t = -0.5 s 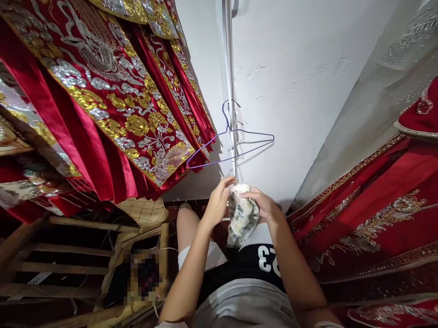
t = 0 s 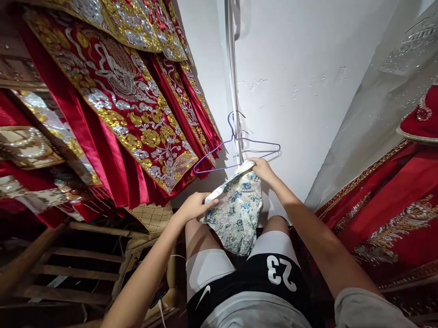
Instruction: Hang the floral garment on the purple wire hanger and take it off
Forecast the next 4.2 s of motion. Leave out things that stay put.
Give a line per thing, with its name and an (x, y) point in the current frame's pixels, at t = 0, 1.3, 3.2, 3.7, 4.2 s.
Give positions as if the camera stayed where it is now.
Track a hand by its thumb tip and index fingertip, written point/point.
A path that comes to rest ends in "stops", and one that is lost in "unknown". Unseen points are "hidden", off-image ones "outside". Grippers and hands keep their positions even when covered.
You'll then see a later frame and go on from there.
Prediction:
white and blue floral garment: (236, 210) (234, 206) (241, 195) (208, 240) (229, 200)
purple wire hanger: (236, 152) (241, 155) (237, 151) (183, 191) (250, 156)
left hand: (220, 202)/(212, 206) (195, 178)/(193, 181) (207, 153)/(206, 160) (186, 150)/(192, 167) (215, 180)/(226, 189)
right hand: (254, 167)/(245, 160) (266, 177)/(260, 178) (298, 147)/(280, 154) (227, 231)/(211, 198) (275, 179)/(277, 156)

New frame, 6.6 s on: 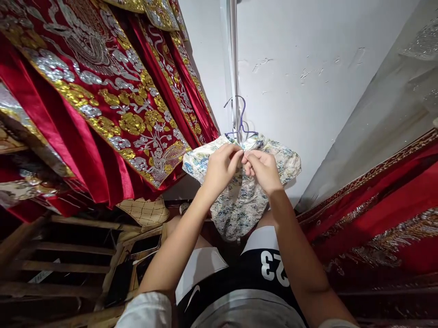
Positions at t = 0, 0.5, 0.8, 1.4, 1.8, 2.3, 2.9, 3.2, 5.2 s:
white and blue floral garment: (240, 187) (236, 181) (240, 199) (243, 216) (247, 202) (229, 205) (227, 199) (224, 206) (220, 233)
purple wire hanger: (242, 141) (233, 145) (232, 143) (232, 143) (232, 143) (232, 143) (247, 147) (245, 149) (204, 167)
left hand: (244, 154)/(246, 154) (177, 174)/(181, 177) (204, 192)/(204, 194) (227, 182)/(235, 175) (224, 201)/(216, 207) (188, 183)/(195, 184) (177, 181)/(182, 183) (194, 161)/(204, 157) (219, 141)/(227, 150)
right hand: (244, 153)/(242, 163) (245, 198)/(245, 206) (241, 223)/(246, 233) (231, 186)/(232, 194) (251, 164)/(254, 167) (254, 168)/(247, 166) (256, 171)/(250, 171) (249, 177)/(242, 177) (287, 284)/(236, 200)

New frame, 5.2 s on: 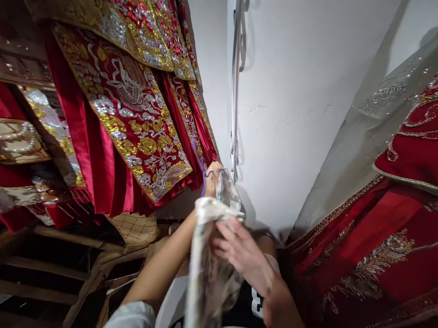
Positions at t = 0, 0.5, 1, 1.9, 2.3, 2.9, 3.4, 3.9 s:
white and blue floral garment: (212, 251) (220, 226) (224, 212) (234, 203) (231, 204) (227, 202) (231, 215) (241, 238)
purple wire hanger: (204, 187) (215, 182) (228, 175) (229, 170) stops
right hand: (269, 298)/(229, 218) (275, 239)/(256, 248) (225, 240)/(233, 258) (233, 200)/(233, 210) (230, 173)/(228, 183) (231, 194)/(231, 204) (227, 241)/(231, 254) (246, 214)/(238, 218)

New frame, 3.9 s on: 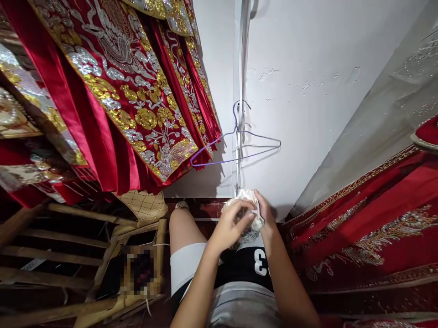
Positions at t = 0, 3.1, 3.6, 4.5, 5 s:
white and blue floral garment: (248, 214) (210, 238) (222, 193) (229, 183) (234, 180)
purple wire hanger: (236, 146) (186, 196) (242, 158) (240, 148) (245, 145)
left hand: (252, 212)/(253, 211) (187, 150)/(201, 166) unknown
right hand: (252, 192)/(244, 196) (242, 198)/(229, 174) (269, 175)/(272, 153) (235, 206)/(236, 215) (237, 213)/(239, 221)

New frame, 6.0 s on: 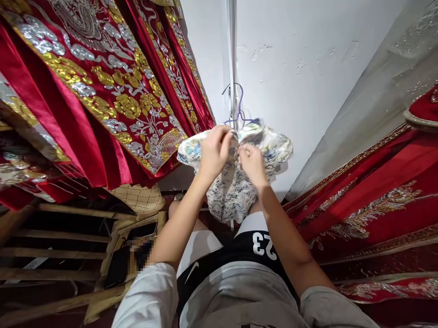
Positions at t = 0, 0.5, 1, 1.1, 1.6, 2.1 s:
white and blue floral garment: (233, 171) (234, 176) (239, 200) (244, 205) (248, 196) (225, 185)
purple wire hanger: (238, 128) (228, 136) (237, 129) (237, 129) (237, 129) (239, 134)
left hand: (227, 131)/(230, 132) (195, 176)/(199, 179) (249, 200)/(253, 198) (237, 187)/(242, 179) (223, 201)/(211, 203) (189, 170)/(191, 172)
right hand: (237, 151)/(238, 158) (232, 198)/(235, 206) (239, 170)/(231, 184) (236, 170)/(231, 182) (251, 169)/(245, 170) (252, 153)/(248, 156)

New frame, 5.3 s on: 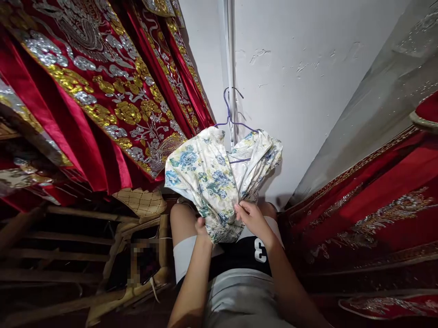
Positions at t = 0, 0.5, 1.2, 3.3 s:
white and blue floral garment: (220, 180) (222, 177) (230, 173) (241, 212)
left hand: (212, 213)/(220, 201) (221, 210)/(223, 199) (237, 209)/(238, 211) (231, 181)/(242, 178)
right hand: (235, 206)/(239, 218) (233, 206)/(233, 213) (234, 196)/(232, 203) (233, 189)/(236, 196)

